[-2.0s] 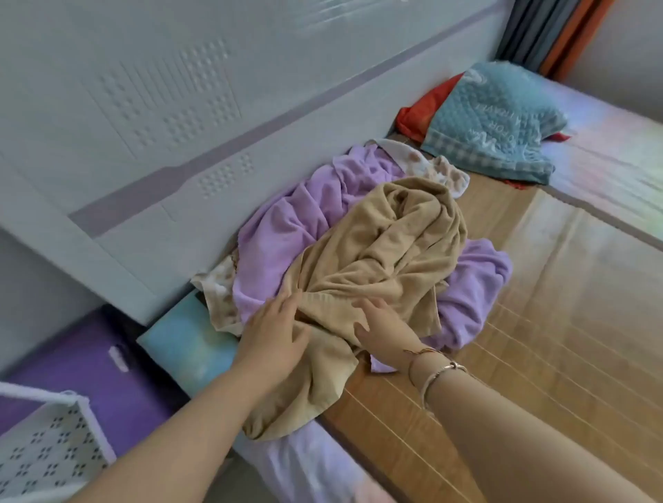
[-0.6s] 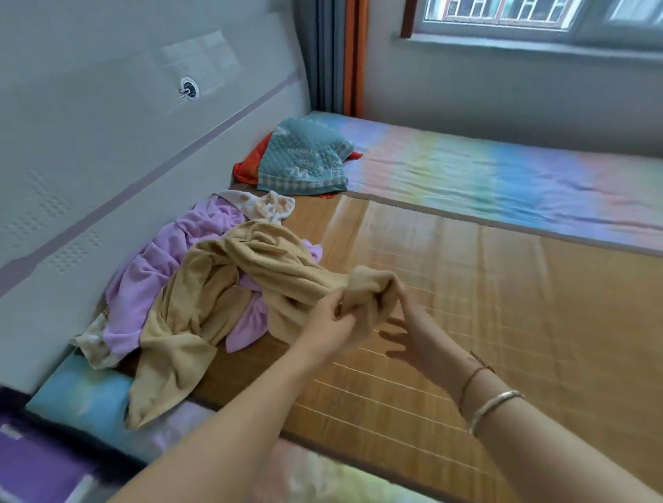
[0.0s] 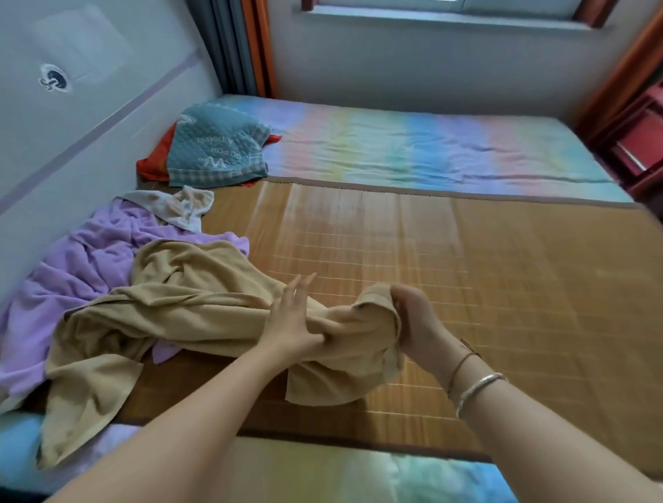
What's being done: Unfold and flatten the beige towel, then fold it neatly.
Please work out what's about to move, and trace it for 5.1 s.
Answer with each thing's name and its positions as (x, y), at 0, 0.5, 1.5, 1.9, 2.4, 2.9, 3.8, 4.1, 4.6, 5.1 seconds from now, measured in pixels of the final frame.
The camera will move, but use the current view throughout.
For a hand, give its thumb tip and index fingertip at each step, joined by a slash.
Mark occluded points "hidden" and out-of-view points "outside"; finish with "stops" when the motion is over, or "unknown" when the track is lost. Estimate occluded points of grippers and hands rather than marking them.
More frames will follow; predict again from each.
beige towel: (207, 316) (205, 309) (312, 159) (306, 215) (323, 292) (312, 349) (355, 322) (377, 317) (423, 315) (470, 323)
left hand: (327, 338)/(320, 282) (285, 373)/(289, 362) (282, 59)/(285, 47) (321, 175)/(325, 154) (350, 340)/(356, 330) (313, 404)/(318, 388) (463, 348)/(462, 333) (494, 331)/(490, 314) (540, 333)/(532, 314) (585, 353)/(587, 339)
right hand: (378, 295)/(367, 307) (394, 381)/(392, 376) (434, 86)/(426, 66) (459, 169)/(452, 157) (438, 345)/(430, 331) (451, 418)/(446, 401) (488, 359)/(496, 373) (514, 363)/(514, 358) (574, 368)/(575, 365) (650, 405)/outside

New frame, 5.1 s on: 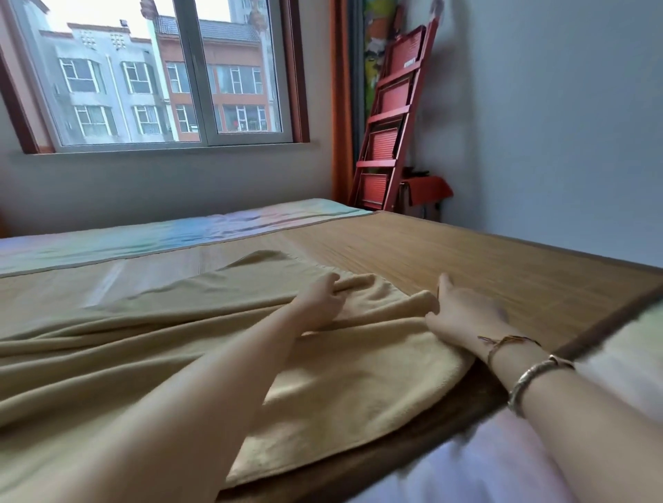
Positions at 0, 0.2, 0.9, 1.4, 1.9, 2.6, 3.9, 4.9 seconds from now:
beige towel: (186, 342) (174, 363) (123, 415) (152, 351) (209, 318) outside outside outside
left hand: (341, 294)/(341, 282) (289, 326)/(284, 315) (151, 319)/(146, 316) (154, 297)/(142, 298) (229, 265)/(217, 262) outside unknown
right hand: (429, 307)/(441, 275) (419, 316)/(419, 296) (270, 309)/(266, 298) (227, 279)/(232, 269) (285, 253)/(293, 246) outside outside unknown

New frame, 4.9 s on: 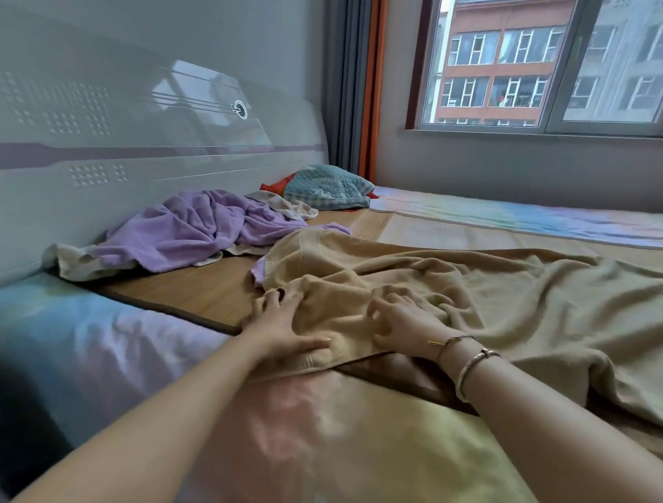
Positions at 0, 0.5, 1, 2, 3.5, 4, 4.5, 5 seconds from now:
beige towel: (477, 311) (434, 316) (367, 311) (401, 326) (439, 310) (539, 330) (610, 325) outside
left hand: (327, 335)/(304, 287) (219, 277)/(212, 273) (299, 238)/(293, 233) (296, 248)/(294, 250) (421, 330)/(403, 299) (517, 357)/(476, 320) outside outside
right hand: (375, 333)/(369, 312) (292, 295)/(286, 309) (357, 249)/(350, 245) (399, 259)/(406, 257) (449, 300)/(463, 282) (607, 337)/(617, 340) outside outside

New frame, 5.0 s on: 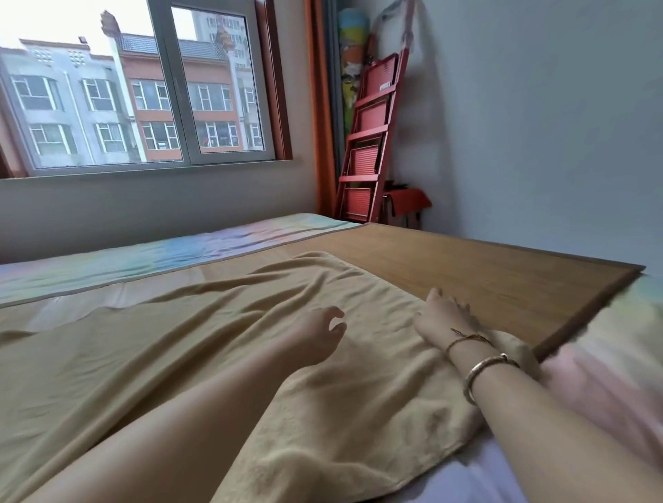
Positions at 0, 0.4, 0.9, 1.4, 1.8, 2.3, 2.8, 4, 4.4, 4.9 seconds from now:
beige towel: (223, 347) (277, 312) (302, 306) (264, 355) outside hidden hidden hidden hidden hidden
left hand: (345, 321)/(343, 312) (358, 287)/(363, 277) (386, 284)/(377, 278) (284, 245)/(296, 245) outside unknown
right hand: (426, 312)/(435, 298) (397, 288)/(401, 306) (392, 289)/(406, 302) (309, 283)/(307, 297) outside unknown

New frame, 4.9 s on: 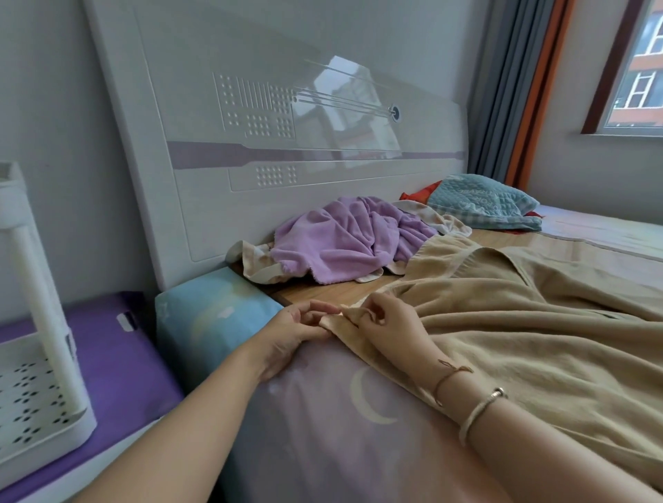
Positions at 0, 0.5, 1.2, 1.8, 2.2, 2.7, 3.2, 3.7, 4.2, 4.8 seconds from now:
beige towel: (528, 332) (523, 342) outside outside outside outside hidden hidden hidden outside
left hand: (334, 337)/(342, 316) (383, 302)/(376, 284) (421, 318)/(412, 310) (644, 405)/outside outside unknown
right hand: (357, 312)/(365, 322) (387, 312)/(391, 309) (506, 361)/(512, 359) outside outside unknown

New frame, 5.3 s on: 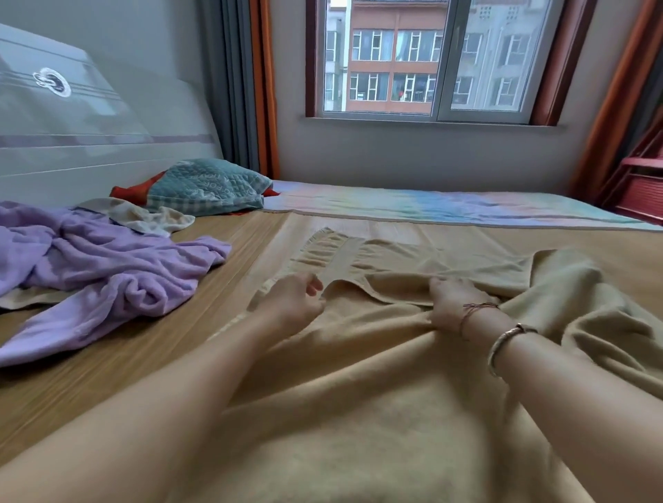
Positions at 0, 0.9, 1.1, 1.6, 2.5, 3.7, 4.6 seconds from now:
beige towel: (425, 358) (386, 298) (390, 297) (392, 294) (399, 294) (398, 268) (418, 301)
left hand: (326, 299)/(325, 286) (340, 273)/(331, 279) (324, 240)/(303, 239) (352, 257)/(358, 249) (375, 250)/(370, 261) (364, 205)/(354, 206) (369, 247)/(374, 232)
right hand: (436, 306)/(431, 287) (390, 263)/(396, 246) (384, 248)/(386, 250) (372, 227)/(368, 233) (382, 235)/(390, 237) (379, 183)/(378, 190) (405, 185)/(395, 188)

